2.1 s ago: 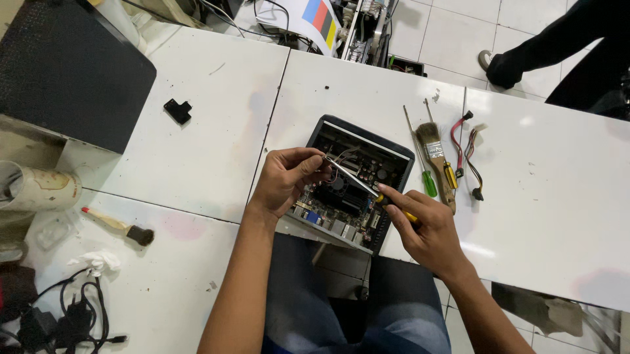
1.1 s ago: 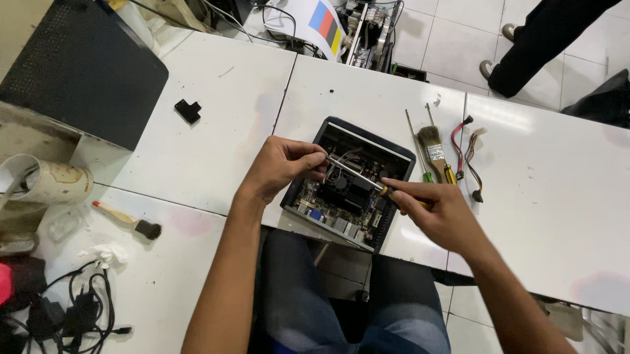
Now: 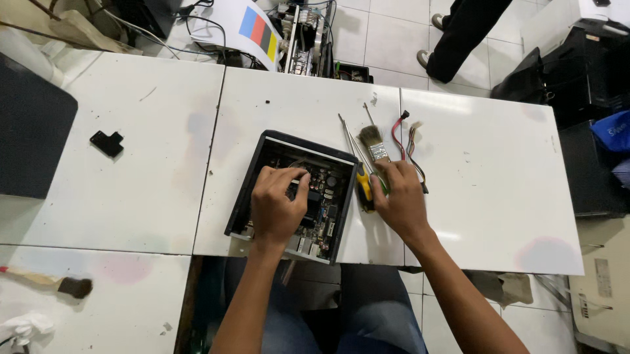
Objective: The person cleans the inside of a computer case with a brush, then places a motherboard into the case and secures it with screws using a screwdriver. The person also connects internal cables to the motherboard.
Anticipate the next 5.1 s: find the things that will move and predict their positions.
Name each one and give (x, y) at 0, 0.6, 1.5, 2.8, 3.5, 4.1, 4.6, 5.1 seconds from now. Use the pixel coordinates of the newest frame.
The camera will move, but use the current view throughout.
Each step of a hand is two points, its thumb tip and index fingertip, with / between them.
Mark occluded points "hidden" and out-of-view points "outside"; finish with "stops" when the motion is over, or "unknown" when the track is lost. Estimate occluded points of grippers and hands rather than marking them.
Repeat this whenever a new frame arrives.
long green-handled screwdriver: (365, 160) (368, 163) (400, 180) (373, 188) (368, 197) (368, 194) (365, 185) (360, 191)
tiny metal screw: hidden hidden hidden (289, 172) (291, 185) (288, 181) (282, 173) (285, 180)
left hand: (307, 173)/(306, 171) (307, 173)/(306, 171) (278, 163)/(283, 159) (282, 177)/(288, 174) (291, 188)/(294, 189) (285, 184)/(290, 182) (278, 179)/(284, 170) (283, 185)/(283, 177)
right hand: (372, 178)/(376, 163) (387, 189)/(385, 180) (415, 189)/(411, 177) (408, 196)/(403, 188) (401, 201)/(393, 199) (412, 199)/(413, 194) (416, 193)/(409, 184) (411, 198)/(404, 189)

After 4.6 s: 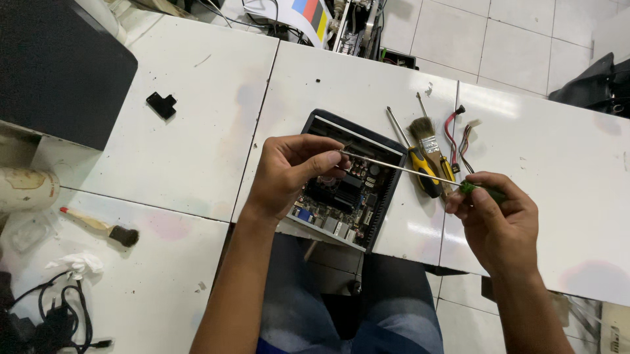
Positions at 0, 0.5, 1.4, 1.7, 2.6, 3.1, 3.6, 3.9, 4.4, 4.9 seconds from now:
long green-handled screwdriver: (425, 175) (422, 181) (369, 196) (304, 199) (331, 156) (333, 157) (321, 154) (345, 145) (401, 188) (405, 192)
tiny metal screw: (342, 151) (347, 159) (309, 161) (251, 157) (282, 139) (285, 141) (267, 140) (272, 142) (315, 178) (320, 178)
left hand: (337, 157)/(342, 149) (346, 163)/(345, 156) (309, 158)/(303, 150) (250, 151)/(244, 148) (280, 133)/(272, 132) (282, 135)/(275, 133) (264, 135)/(258, 132) (267, 141)/(263, 137) (314, 182)/(312, 173) (323, 186)/(321, 171)
right hand: (475, 192)/(468, 182) (470, 196)/(462, 185) (409, 199)/(395, 196) (335, 220)/(344, 170) (338, 244)/(328, 172) (334, 242)/(329, 169) (323, 247)/(332, 170) (386, 178)/(389, 165) (438, 181)/(429, 188) (446, 193)/(436, 193)

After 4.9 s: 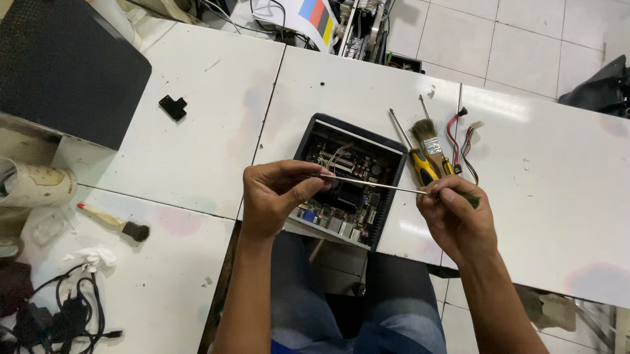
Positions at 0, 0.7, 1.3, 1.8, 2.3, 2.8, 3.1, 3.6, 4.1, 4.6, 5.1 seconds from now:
long green-handled screwdriver: (404, 190) (424, 173) (397, 165) (374, 175) (367, 174) (361, 177) (352, 179) (351, 182) (380, 151) (345, 165) (346, 169)
open black computer case with motherboard: (345, 182) (345, 182) (347, 186) (347, 183) (345, 182) (344, 183) (344, 183) (339, 180) (337, 178) stops
tiny metal screw: (321, 175) (347, 151) (316, 178) (305, 199) (300, 200) (297, 202) (298, 202) (300, 200) (338, 101) (307, 121) (310, 122)
left hand: (323, 182)/(322, 169) (363, 229)/(347, 167) (377, 259)/(380, 185) (377, 236)/(383, 185) (397, 259)/(371, 179) (397, 257)/(369, 180) (398, 254)/(367, 176) (406, 254)/(363, 175) (397, 237)/(368, 187) (295, 230)/(284, 201) (289, 228)/(286, 207)
right hand: (444, 192)/(435, 191) (464, 180)/(456, 179) (425, 156)/(421, 158) (388, 166)/(390, 173) (380, 166)/(380, 171) (370, 171)/(374, 176) (356, 176)/(360, 182) (358, 178)/(362, 183) (383, 170)/(377, 173) (356, 211)/(347, 174) (355, 208)/(346, 183)

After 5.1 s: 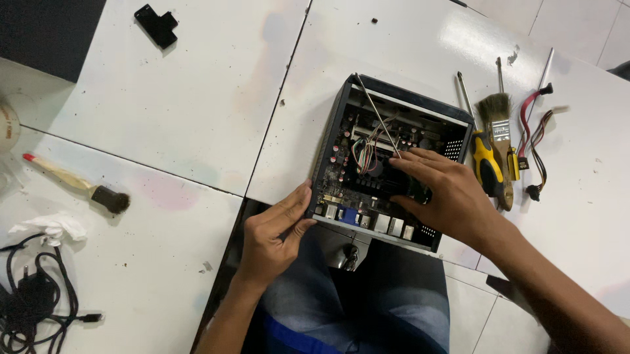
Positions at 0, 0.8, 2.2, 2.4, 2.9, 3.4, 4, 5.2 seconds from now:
long green-handled screwdriver: (394, 147) (392, 150) (424, 217) (420, 216) (444, 222) (429, 218) (436, 220) (431, 218)
open black computer case with motherboard: (391, 163) (394, 171) (406, 168) stops
left hand: (315, 218)/(315, 191) (327, 227)/(392, 156) (314, 247)/(388, 147) (314, 245)/(387, 149) stops
right hand: (397, 197)/(392, 165) (396, 203)/(390, 167) (449, 203)/(427, 231) (442, 204)/(422, 232) (471, 204)/(449, 236) (454, 204)/(432, 232) (459, 205)/(439, 233) (449, 206)/(431, 233)

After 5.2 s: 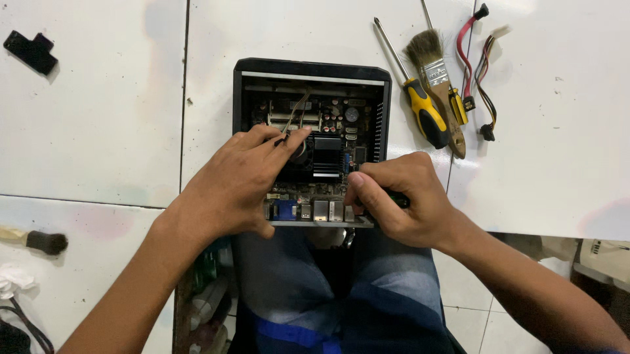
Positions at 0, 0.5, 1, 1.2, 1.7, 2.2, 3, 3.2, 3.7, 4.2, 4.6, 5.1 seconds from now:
long green-handled screwdriver: (341, 194) (321, 199) (292, 231) (294, 231) (323, 206) (333, 192) (336, 181) (331, 178) (331, 169) (324, 172) stops
open black computer case with motherboard: (311, 144) (311, 144) (311, 144) (311, 144) (311, 144) (307, 142) (306, 141) (307, 140) (304, 135) (300, 139) (303, 131) (303, 131)
left hand: (266, 238)/(305, 130) (265, 233)/(303, 130) (280, 221)/(305, 131) (286, 245)/(307, 133) (273, 240)/(310, 129) (274, 241)/(308, 132) (288, 226)/(294, 113) (290, 219)/(297, 109) (293, 213)/(295, 102) stops
right hand: (351, 178)/(349, 209) (305, 211)/(314, 209) (272, 236)/(298, 231) (277, 237)/(298, 233) (301, 218)/(313, 216) (320, 199)/(333, 201) (331, 176)/(331, 187) (330, 173)/(331, 183) (329, 166)/(333, 175) (321, 168)/(326, 176) (327, 169)/(330, 177) (323, 171)/(325, 179)

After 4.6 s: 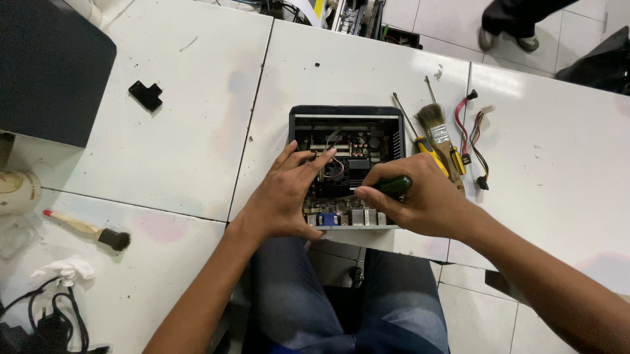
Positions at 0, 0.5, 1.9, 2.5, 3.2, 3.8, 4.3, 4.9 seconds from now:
long green-handled screwdriver: (360, 193) (359, 193) (356, 189) (359, 184) (370, 164) (359, 154) (340, 159) (338, 170)
right hand: (362, 190)/(363, 197) (359, 192)/(359, 198) (355, 189)/(356, 196) (359, 182)/(358, 191) (365, 154)/(369, 170) (351, 146)/(357, 161) (328, 152)/(331, 163) (324, 172)/(321, 174)

